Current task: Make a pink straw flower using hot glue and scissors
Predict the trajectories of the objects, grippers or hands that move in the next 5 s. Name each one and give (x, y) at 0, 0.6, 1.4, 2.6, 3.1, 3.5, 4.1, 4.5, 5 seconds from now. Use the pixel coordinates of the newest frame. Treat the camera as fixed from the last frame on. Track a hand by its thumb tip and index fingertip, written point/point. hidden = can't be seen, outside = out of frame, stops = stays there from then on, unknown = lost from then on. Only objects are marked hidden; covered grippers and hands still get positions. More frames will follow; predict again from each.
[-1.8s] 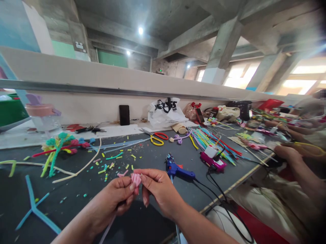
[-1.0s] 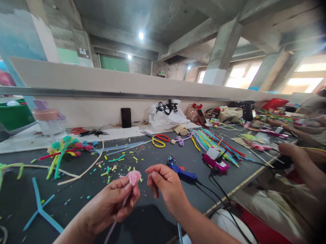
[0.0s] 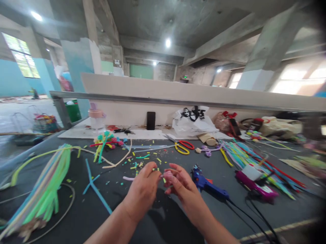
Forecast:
pink pipe-cleaner flower with stem: (168, 177) (170, 180) hidden (82, 160) stops
left hand: (160, 178)/(164, 182) (165, 185)/(166, 185) unknown
right hand: (174, 175)/(172, 166) (167, 177)/(166, 178) (170, 182)/(169, 184) (174, 183)/(175, 190) (170, 184)/(173, 190) (170, 177)/(171, 181) (170, 181)/(176, 194) (172, 198)/(166, 172) (168, 198)/(172, 167)

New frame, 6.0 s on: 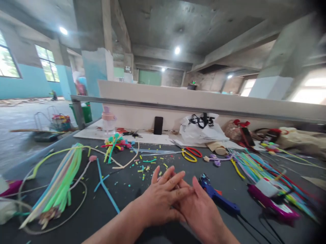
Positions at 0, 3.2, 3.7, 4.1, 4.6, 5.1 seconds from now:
pink pipe-cleaner flower with stem: (93, 159) (93, 156) (114, 160) (133, 165) (166, 172) (174, 184)
left hand: (188, 221)/(193, 187) (113, 151)/(111, 148) unknown

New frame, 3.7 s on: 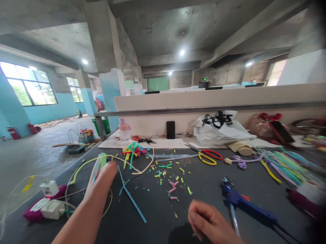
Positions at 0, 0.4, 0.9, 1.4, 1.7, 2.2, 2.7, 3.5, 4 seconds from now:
pink pipe-cleaner flower with stem: (129, 166) (146, 169) (180, 174) (189, 185) (189, 186) (185, 186) (184, 186) (183, 188) (179, 193)
right hand: (187, 209)/(195, 226) (189, 208)/(194, 221) (194, 189)/(196, 201) (190, 193)/(186, 191) (189, 195)/(185, 193) (187, 197)/(184, 198) (187, 199)/(184, 200) (189, 196)/(186, 202) (186, 204)/(188, 210)

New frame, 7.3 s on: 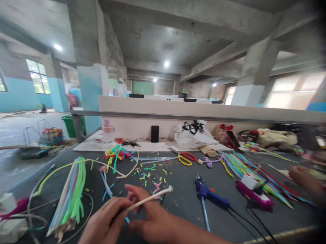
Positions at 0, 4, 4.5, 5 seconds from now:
cream pipe cleaner: (148, 199) (162, 188) (168, 191) (171, 176)
left hand: (128, 213)/(133, 211) (156, 170)/(155, 165) (149, 169)/(153, 161) (111, 178)/(116, 174)

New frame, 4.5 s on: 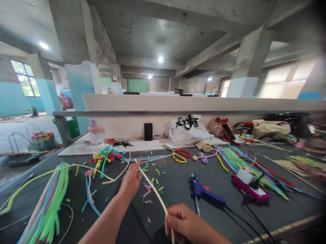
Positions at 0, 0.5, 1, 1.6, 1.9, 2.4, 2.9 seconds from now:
cream pipe cleaner: (157, 194) (160, 177) (159, 197) (110, 151) (118, 157) (120, 155) (124, 155)
scissors with red and yellow handles: (176, 153) (176, 153) (176, 153) (176, 153) (175, 153) (181, 144) (178, 115)
left hand: (139, 170)/(143, 161) (87, 186)/(95, 181) (141, 181)/(152, 174) (127, 162)/(128, 162) (126, 162)/(127, 166) (128, 165)/(127, 169) (131, 168)/(133, 169)
right hand: (163, 215)/(168, 234) (165, 202)/(167, 214) (169, 223)/(173, 238) (175, 160)/(174, 160) (175, 151)/(176, 149) (173, 142)/(174, 138) (179, 117)/(181, 110)

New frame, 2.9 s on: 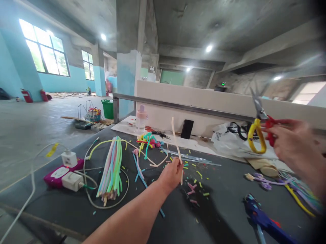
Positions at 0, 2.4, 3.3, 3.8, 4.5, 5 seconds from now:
cream pipe cleaner: (178, 149) (168, 191) (161, 175) stops
scissors with red and yellow handles: (261, 122) hidden (217, 210) (218, 216) stops
left hand: (184, 165)/(185, 166) (186, 163)/(187, 161) (112, 166)/(110, 164) (110, 191)/(109, 194) (103, 176)/(108, 174) (112, 188)/(115, 181)

